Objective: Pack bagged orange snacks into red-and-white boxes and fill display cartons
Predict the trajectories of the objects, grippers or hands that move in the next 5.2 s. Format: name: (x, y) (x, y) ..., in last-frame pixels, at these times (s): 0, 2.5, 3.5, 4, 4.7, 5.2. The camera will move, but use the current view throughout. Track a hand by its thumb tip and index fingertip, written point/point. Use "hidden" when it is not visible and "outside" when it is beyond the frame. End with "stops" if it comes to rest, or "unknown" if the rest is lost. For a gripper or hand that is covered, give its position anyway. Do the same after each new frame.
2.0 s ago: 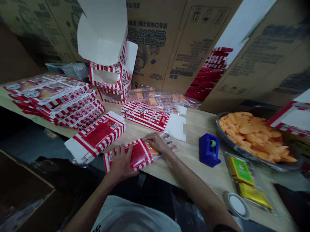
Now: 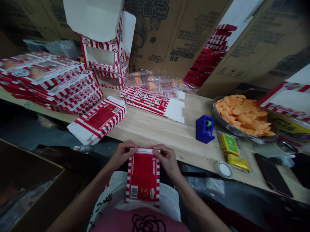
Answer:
red-and-white striped snack box: (143, 176) (154, 177) (154, 141) (96, 102) (24, 54) (24, 54)
red-and-white striped snack box: (98, 119) (98, 119) (98, 119) (98, 119) (101, 117) (109, 116)
left hand: (137, 149)/(140, 150) (157, 151)/(154, 150) unknown

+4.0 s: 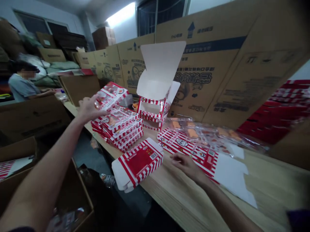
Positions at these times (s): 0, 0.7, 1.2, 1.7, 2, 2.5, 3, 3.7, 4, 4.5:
red-and-white striped snack box: (146, 153) (112, 109) stops
red-and-white striped snack box: (139, 160) (141, 160) (158, 176) outside (196, 222) outside outside outside outside outside
right hand: (171, 161)/(170, 160) (146, 145)/(148, 143) (162, 151)/(165, 157) (192, 180)/(204, 190) (235, 223)/(222, 190) outside outside/(225, 226) outside outside outside

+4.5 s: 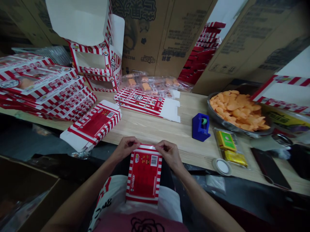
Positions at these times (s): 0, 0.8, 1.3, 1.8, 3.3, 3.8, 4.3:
red-and-white striped snack box: (145, 175) (146, 174) (149, 173) (145, 159) hidden (134, 139) (127, 141)
clear bag of orange snacks: hidden hidden hidden (158, 85) (157, 83) (161, 96) (162, 124)
left hand: (142, 145)/(140, 147) (141, 150)/(139, 148) (148, 149)/(145, 143) (145, 134)/(143, 130) unknown
right hand: (155, 146)/(157, 149) (159, 154)/(158, 149) unknown

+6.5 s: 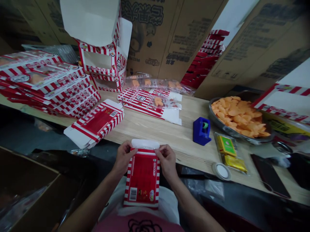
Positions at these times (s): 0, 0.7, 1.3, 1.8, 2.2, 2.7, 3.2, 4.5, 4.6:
red-and-white striped snack box: (143, 176) (142, 179) (145, 178) (147, 179) (148, 177) (147, 178) (147, 176) stops
left hand: (139, 149)/(132, 149) (140, 153)/(140, 153) (142, 153)/(146, 150) (146, 151)/(148, 149) (148, 153)/(149, 148) (145, 152)/(146, 150) (145, 151)/(146, 149) (150, 154)/(149, 149) (150, 155)/(150, 150)
right hand: (155, 149)/(159, 150) (152, 155)/(154, 154) (157, 153)/(155, 153) (155, 152)/(155, 153) (151, 150)/(158, 152) (159, 155)/(160, 151) (160, 152)/(158, 150) unknown

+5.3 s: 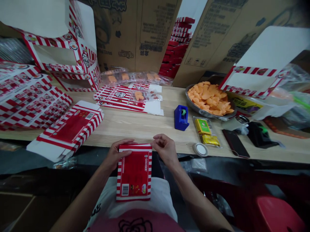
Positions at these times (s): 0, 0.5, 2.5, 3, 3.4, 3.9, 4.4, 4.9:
red-and-white striped snack box: (135, 171) (135, 173) (139, 151) (51, 113) outside stops
red-and-white striped snack box: (69, 128) (69, 128) (69, 128) (69, 128) (70, 127) (60, 126) (108, 140) (132, 159)
right hand: (151, 142)/(153, 138) (150, 146)/(150, 143) (139, 136)/(138, 138) (105, 115)/(107, 114) (79, 109)/(80, 108) (44, 96)/(57, 105) (119, 132)/(114, 122) (144, 137)/(147, 128)

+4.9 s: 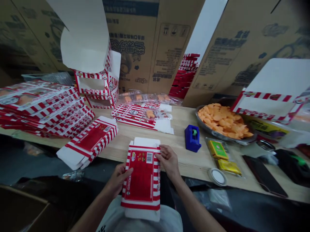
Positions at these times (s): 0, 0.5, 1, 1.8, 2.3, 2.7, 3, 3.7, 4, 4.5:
red-and-white striped snack box: (142, 176) (143, 186) (142, 192) (143, 193) (143, 190) (140, 193) (143, 190) (130, 175) (129, 179) (135, 180)
left hand: (135, 168)/(137, 162) (137, 155)/(138, 156) (136, 162)/(136, 160) (138, 159)/(137, 162) (138, 161)/(139, 159) (138, 163)/(136, 161) (141, 163)/(138, 158) (143, 147)/(141, 144) (148, 155)/(147, 152) (144, 160)/(145, 157)
right hand: (155, 155)/(158, 146) (156, 159)/(155, 160) (154, 160)/(151, 162) (152, 160)/(154, 163) (154, 161)/(154, 162) (167, 159)/(167, 153) unknown

